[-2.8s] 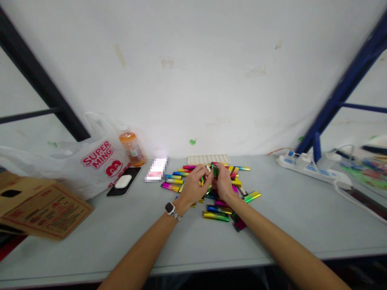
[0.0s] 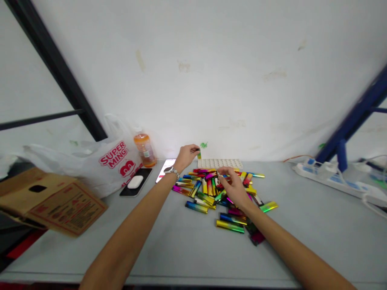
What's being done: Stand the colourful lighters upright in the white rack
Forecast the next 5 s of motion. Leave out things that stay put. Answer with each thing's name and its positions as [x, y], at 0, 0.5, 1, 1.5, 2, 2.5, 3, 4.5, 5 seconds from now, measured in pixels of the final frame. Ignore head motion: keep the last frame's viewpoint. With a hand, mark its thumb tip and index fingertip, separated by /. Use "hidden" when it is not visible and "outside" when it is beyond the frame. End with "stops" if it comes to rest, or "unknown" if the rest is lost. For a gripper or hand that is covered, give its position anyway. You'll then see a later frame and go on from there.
orange and gold lighter: hidden hidden hidden [219, 173] [217, 167] [220, 176] [215, 178] [209, 177] [209, 177]
left hand: [200, 152]/[201, 150] [201, 153]/[203, 151] [198, 156]/[203, 150] [198, 163]/[201, 148] [211, 165]/[208, 157] [221, 172]/[223, 177] [211, 168]/[219, 186] [207, 170]/[211, 183] [207, 170]/[211, 182]
right hand: [219, 176]/[218, 172] [219, 176]/[217, 174] [225, 173]/[222, 172] [218, 174]/[223, 176] [217, 168]/[219, 170] [219, 177]/[217, 172] [222, 177]/[221, 182] [220, 184]/[217, 184] [221, 183]/[217, 183]

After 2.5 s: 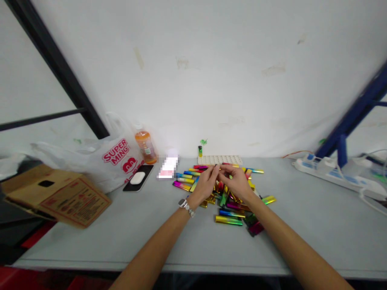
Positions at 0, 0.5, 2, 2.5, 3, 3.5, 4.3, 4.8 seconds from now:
orange and gold lighter: [218, 171] [213, 173] [208, 173] [207, 173] [197, 167] [195, 157] [199, 155] [200, 153]
left hand: [219, 167]/[222, 172] [209, 164]/[217, 181] [206, 165]/[210, 178] [206, 165]/[210, 178] [195, 158]/[201, 167] [201, 157]/[200, 155] [201, 153]/[202, 149] [195, 155]/[201, 149]
right hand: [218, 172]/[215, 167] [220, 172]/[220, 177] [219, 179]/[216, 179] [220, 179]/[216, 178] [220, 176]/[216, 175] [215, 172]/[212, 171] [217, 171]/[214, 173] [216, 170]/[213, 169]

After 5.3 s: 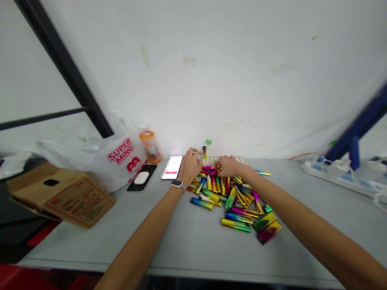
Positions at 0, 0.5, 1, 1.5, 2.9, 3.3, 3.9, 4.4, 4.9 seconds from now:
magenta and gold lighter: [216, 168] [224, 162] [236, 174] [232, 176] [230, 174] [222, 173] [204, 154] stops
left hand: [197, 160]/[202, 154] [203, 166]/[206, 165] [216, 176]/[221, 176] [219, 179]/[224, 179] [225, 176]/[224, 173] [224, 173]/[221, 169] [205, 151]/[207, 148] [206, 153]/[208, 150] [201, 156]/[207, 152]
right hand: [220, 174]/[216, 171] [219, 165]/[221, 166] [234, 162]/[231, 180] [230, 166]/[229, 181] unknown

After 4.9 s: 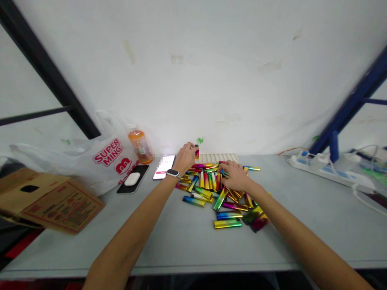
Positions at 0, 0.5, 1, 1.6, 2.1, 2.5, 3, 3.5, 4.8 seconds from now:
red and gold lighter: hidden [213, 168] [206, 165] [205, 165] [201, 172] [203, 173] [203, 173] [204, 174] [197, 157]
left hand: [193, 154]/[199, 150] [191, 158]/[197, 153] [202, 167]/[206, 165] [212, 164]/[212, 165] [210, 168]/[210, 174] [210, 170]/[205, 181] [210, 169]/[205, 180] [210, 171]/[206, 181] [194, 170]/[189, 167]
right hand: [224, 179]/[219, 174] [224, 184]/[218, 181] [213, 173]/[210, 170] [212, 173]/[207, 171] [218, 169]/[218, 179] [217, 172]/[218, 182] [216, 173]/[217, 183] [215, 173]/[217, 182] [200, 151]/[203, 154]

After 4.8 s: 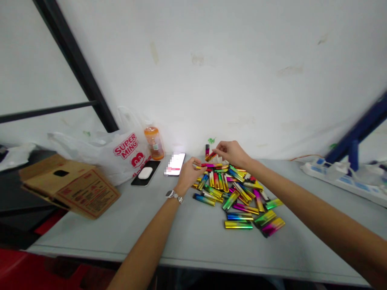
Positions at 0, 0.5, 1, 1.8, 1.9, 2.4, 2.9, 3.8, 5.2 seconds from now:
magenta and gold lighter: hidden hidden hidden hidden hidden [214, 164] [213, 164] [228, 161] [231, 168]
left hand: [207, 168]/[201, 165] [202, 169]/[199, 170] [203, 170]/[200, 171] [202, 173]/[202, 173] [202, 173]/[202, 173] [203, 172]/[203, 173] [206, 172]/[206, 173] [213, 170]/[210, 173] [217, 172]/[214, 177]
right hand: [214, 151]/[216, 154] [206, 151]/[208, 151] [207, 150]/[210, 151] [218, 163]/[216, 160] [219, 166]/[217, 163] [218, 168]/[220, 166] [213, 167]/[218, 168] [224, 165]/[227, 167] [227, 166]/[229, 177]

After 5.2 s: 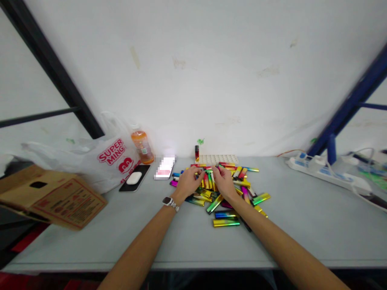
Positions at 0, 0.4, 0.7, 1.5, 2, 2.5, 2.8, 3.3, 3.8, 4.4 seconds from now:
magenta and gold lighter: [218, 168] [218, 168] [219, 169] [214, 172] [203, 166] [195, 156] stops
left hand: [204, 172]/[202, 178] [204, 172]/[202, 178] [204, 172]/[202, 178] [210, 173]/[208, 168] [205, 164]/[204, 161] [198, 155]/[199, 153] [199, 156]/[200, 153] [190, 160]/[199, 153] [177, 171]/[184, 168] [182, 171]/[186, 170]

